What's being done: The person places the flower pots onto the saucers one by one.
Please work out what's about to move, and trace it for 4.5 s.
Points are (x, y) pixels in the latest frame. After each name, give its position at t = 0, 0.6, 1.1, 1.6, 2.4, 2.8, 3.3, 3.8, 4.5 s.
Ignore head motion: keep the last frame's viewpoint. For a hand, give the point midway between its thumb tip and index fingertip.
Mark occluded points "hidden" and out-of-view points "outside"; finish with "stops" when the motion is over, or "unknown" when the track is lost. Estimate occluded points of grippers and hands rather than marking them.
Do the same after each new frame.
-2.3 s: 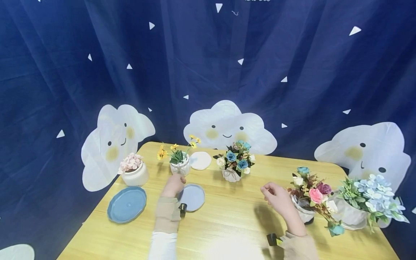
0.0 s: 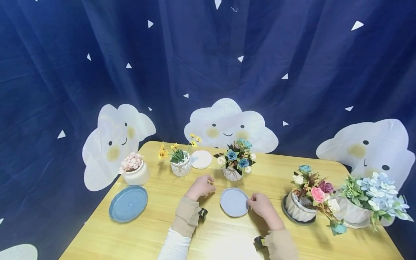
small lavender-gray saucer: (235, 202) (249, 202) (252, 199) (253, 198) (257, 200) stops
white pot of blue and cream roses: (234, 165) (234, 165) (234, 165) (234, 165) (235, 164) (236, 164) (239, 161) (245, 161) (255, 170)
left hand: (214, 187) (216, 184) (224, 177) (234, 172) (234, 165) (235, 164) (238, 161) (243, 163) (252, 172)
right hand: (249, 204) (264, 206) (268, 207) stops

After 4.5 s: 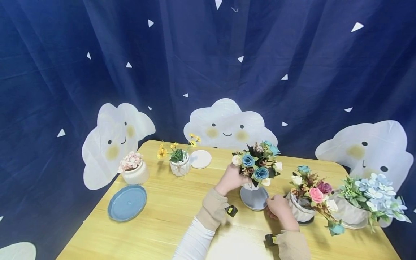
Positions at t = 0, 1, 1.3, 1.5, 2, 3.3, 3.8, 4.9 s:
white pot of blue and cream roses: (254, 170) (258, 181) (259, 182) (259, 183) (258, 186) (259, 189) stops
left hand: (251, 172) (256, 181) (258, 183) (257, 184) (257, 187) (259, 188) (259, 189) (254, 190)

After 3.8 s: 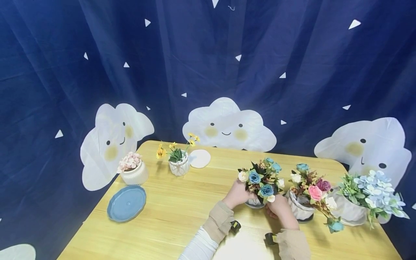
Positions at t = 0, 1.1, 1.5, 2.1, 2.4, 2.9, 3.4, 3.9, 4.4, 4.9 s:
left hand: (258, 188) (253, 189) (241, 187) (231, 176) (223, 172) (212, 167) (201, 162) (186, 157) (174, 156) (167, 160)
right hand: (269, 206) (271, 204) (274, 199) (277, 193) (278, 189) (279, 184) (264, 181) (248, 177) (224, 177) (207, 177)

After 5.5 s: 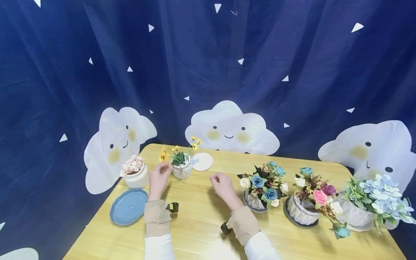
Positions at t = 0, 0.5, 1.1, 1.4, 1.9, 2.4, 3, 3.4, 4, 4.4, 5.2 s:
small white saucer: (202, 162) (202, 162) (202, 162) (202, 162) (202, 162) (202, 162) (205, 166) (207, 169) (209, 177) (211, 182) (215, 186)
left hand: (168, 165) (171, 167) (176, 166) stops
right hand: (210, 180) (210, 179) (211, 174) (209, 173) (208, 173) (209, 171) (212, 175) (215, 179) (217, 185) (221, 191) (226, 196)

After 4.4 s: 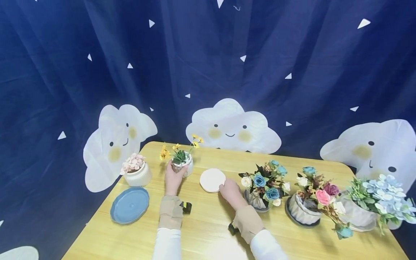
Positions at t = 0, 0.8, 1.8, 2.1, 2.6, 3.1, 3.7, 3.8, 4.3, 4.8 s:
small white saucer: (213, 181) (217, 185) (219, 185) (218, 190) stops
white pot of yellow flowers: (182, 162) (182, 162) (182, 162) (182, 162) (184, 158) (192, 156) (204, 162) (206, 162) (212, 170) (215, 176)

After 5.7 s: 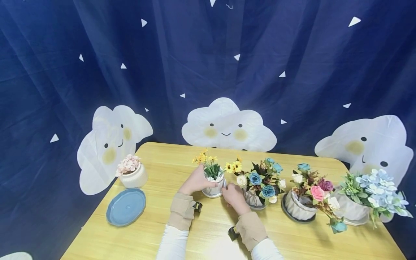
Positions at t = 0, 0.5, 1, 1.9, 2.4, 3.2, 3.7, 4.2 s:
left hand: (212, 176) (211, 176) (212, 178) (200, 175) (196, 173) (167, 174) (140, 177) unknown
right hand: (223, 193) (223, 193) (222, 193) (222, 193) (220, 197) (210, 202) (203, 205) (198, 209)

